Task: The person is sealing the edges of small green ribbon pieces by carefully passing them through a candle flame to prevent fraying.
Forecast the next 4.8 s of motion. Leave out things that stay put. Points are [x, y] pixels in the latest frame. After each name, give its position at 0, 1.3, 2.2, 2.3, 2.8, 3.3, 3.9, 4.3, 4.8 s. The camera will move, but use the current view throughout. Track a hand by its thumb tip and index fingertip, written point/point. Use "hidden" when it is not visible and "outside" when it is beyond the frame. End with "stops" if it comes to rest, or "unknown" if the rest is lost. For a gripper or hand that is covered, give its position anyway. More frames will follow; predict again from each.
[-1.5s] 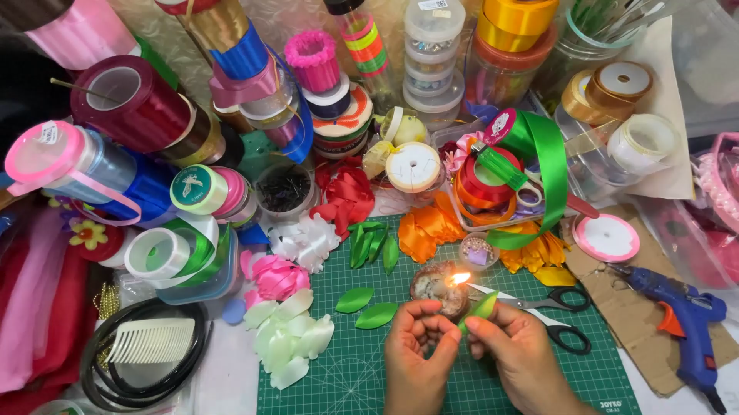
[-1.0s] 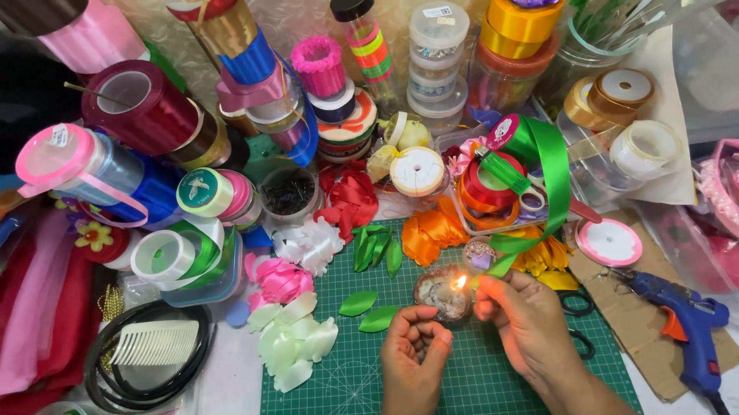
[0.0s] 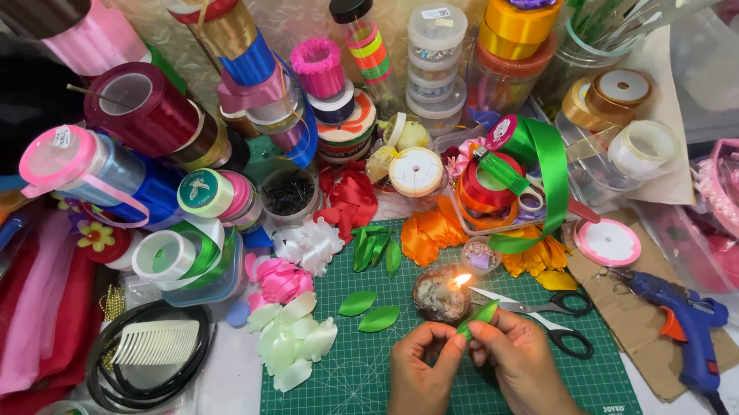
green ribbon leaf: [480, 318] [486, 268] [477, 283] [475, 284] [466, 304] [469, 327] [480, 310] [479, 283] [471, 289]
left hand: [462, 337]/[464, 344] [450, 336]/[446, 329] [450, 336]/[446, 329] [450, 336]/[445, 329] [443, 331]/[446, 327] [455, 335]/[457, 343] [457, 334]/[456, 329] [448, 332]/[450, 327] [446, 334]/[448, 329]
right hand: [472, 326]/[473, 337] [476, 273]/[481, 290] [466, 288]/[474, 310] [465, 290]/[474, 313] [460, 311]/[474, 331] [465, 333]/[464, 342] [478, 309]/[486, 323] [480, 282]/[486, 298] [469, 285]/[479, 304]

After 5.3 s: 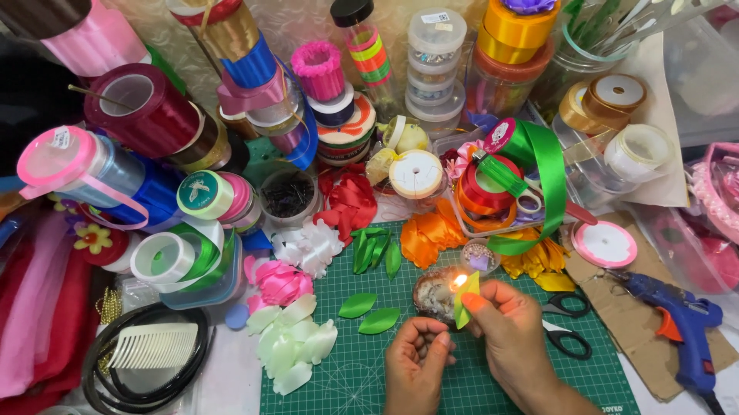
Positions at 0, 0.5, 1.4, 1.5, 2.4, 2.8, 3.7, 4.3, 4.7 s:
green ribbon leaf: [466, 299] [460, 307] [441, 333] [438, 343] [363, 261] stops
green ribbon leaf: [357, 305] [357, 305] [357, 305] [357, 305] [364, 304] [427, 346] [471, 332] [458, 331] [455, 330]
left hand: [446, 336]/[447, 331] [445, 334]/[445, 329] [441, 338]/[437, 332] [432, 334]/[435, 340] [362, 310]/[354, 300] [433, 349]/[423, 351] [475, 339]/[467, 329] [459, 338]/[453, 322] [451, 329]/[447, 312]
right hand: [465, 295]/[471, 314] [459, 304]/[469, 323] [438, 336]/[454, 349] [436, 343]/[447, 357] [441, 362]/[436, 358] [455, 357]/[450, 324] [487, 339]/[477, 329] [477, 339]/[465, 326] [477, 336]/[464, 326]

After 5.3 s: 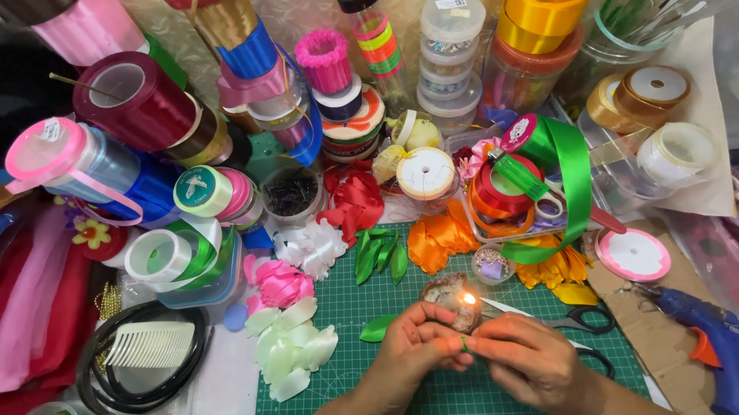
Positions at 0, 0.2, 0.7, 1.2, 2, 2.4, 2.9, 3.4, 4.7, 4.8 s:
green ribbon leaf: [464, 344] [457, 342] [474, 342] [474, 338] [500, 347] [489, 331] [484, 318] [484, 312] [484, 304] [481, 303]
left hand: [461, 343]/[452, 323] [465, 344]/[447, 336] [462, 340]/[453, 334] [465, 342]/[451, 319] [483, 352]/[457, 319] [468, 338]/[438, 333] [464, 323]/[434, 318] [465, 314]/[427, 305] [457, 305]/[421, 297] [454, 305]/[417, 297]
right hand: [489, 361]/[472, 344] [483, 365]/[472, 349] [481, 347]/[468, 326] [477, 340]/[473, 344] [496, 346]/[491, 341] [496, 329]/[490, 324] [493, 316]/[490, 310] [497, 310]/[492, 315] [497, 304]/[491, 307] [493, 302]/[487, 307]

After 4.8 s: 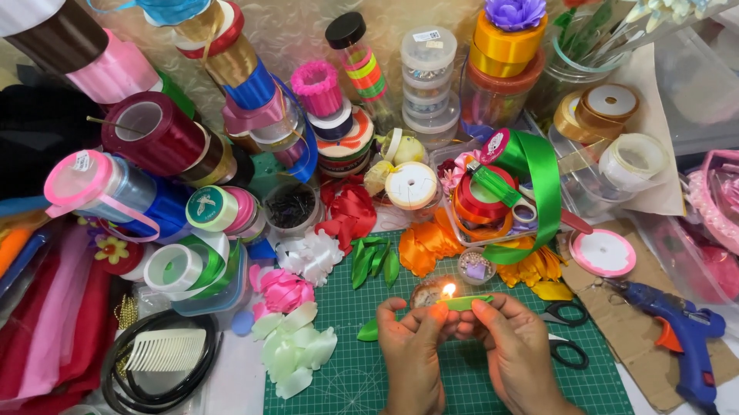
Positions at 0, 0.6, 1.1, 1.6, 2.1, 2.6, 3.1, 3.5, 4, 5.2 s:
green ribbon leaf: [462, 303] [452, 302] [438, 304] [431, 313] [435, 324] [439, 323] [445, 309] [438, 308] [431, 323] [462, 334]
left hand: [440, 306]/[407, 300] [428, 307]/[397, 304] [417, 310]/[387, 307] [409, 320]/[379, 317] [436, 328]/[400, 308] [441, 325]/[403, 309] [444, 315]/[406, 297] [434, 312]/[398, 297] [428, 325]/[395, 306] [446, 334]/[420, 314]
right hand: [476, 302]/[471, 307] [464, 302]/[461, 308] [453, 306]/[448, 310] [444, 315]/[442, 321] [452, 327]/[449, 326] [460, 326]/[457, 322] [464, 311]/[463, 306] [456, 307]/[450, 310] [457, 331]/[459, 310] [466, 336]/[465, 327]

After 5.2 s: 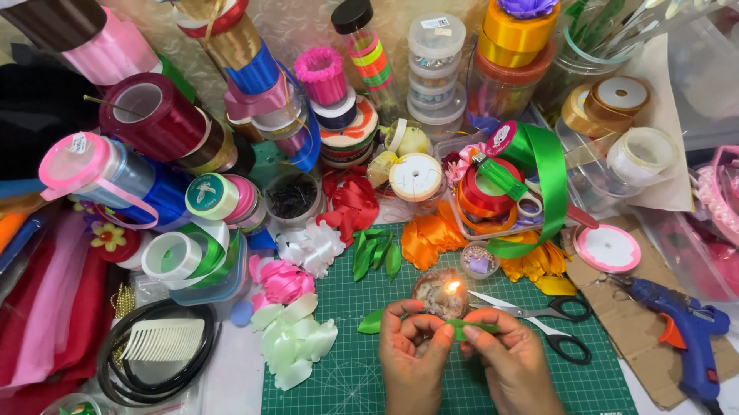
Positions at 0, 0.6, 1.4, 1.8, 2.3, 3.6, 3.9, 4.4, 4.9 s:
green ribbon leaf: [464, 329] [476, 320] [489, 282] [487, 281] [484, 282] [471, 297] [464, 303] [449, 340] [454, 335]
left hand: [449, 328]/[422, 308] [460, 332]/[431, 314] [395, 325]/[366, 314] [394, 326]/[367, 314] [396, 325]/[370, 311] [396, 325]/[368, 312] [396, 325]/[368, 312] [440, 346]/[412, 305] [434, 341]/[413, 306]
right hand: [468, 330]/[467, 322] [472, 326]/[466, 327] [479, 284]/[479, 291] [475, 284]/[476, 290] [470, 284]/[471, 288] [458, 300]/[463, 306] [452, 305]/[454, 307] [438, 351]/[444, 359] [452, 341]/[450, 345]

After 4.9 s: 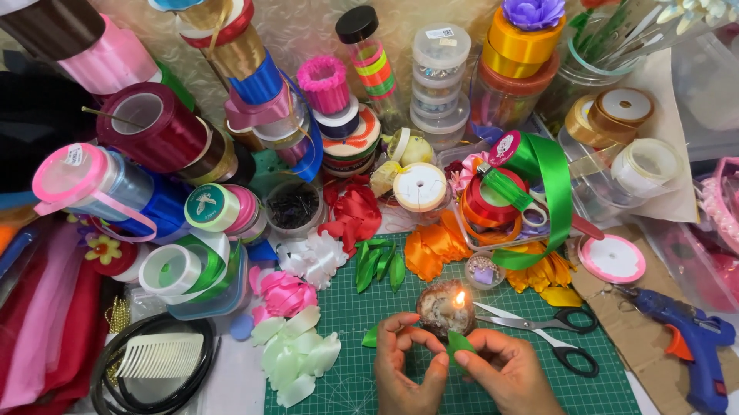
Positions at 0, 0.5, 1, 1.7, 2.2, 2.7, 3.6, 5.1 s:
green ribbon leaf: [460, 347] [480, 296] [477, 295] [475, 303] [472, 312] [457, 339] [479, 334] [478, 282]
left hand: [441, 355]/[419, 319] [421, 346]/[395, 318] [421, 344]/[396, 318] [420, 342]/[395, 318] [420, 343]/[395, 318] [444, 353]/[412, 315] [454, 358]/[434, 325] [442, 351]/[422, 320]
right hand: [457, 354]/[456, 357] [476, 297]/[475, 311] [473, 299]/[472, 311] [470, 306]/[471, 323] [468, 317]/[474, 334] [453, 347]/[465, 360] [478, 333]/[474, 338] [475, 282]/[477, 276]

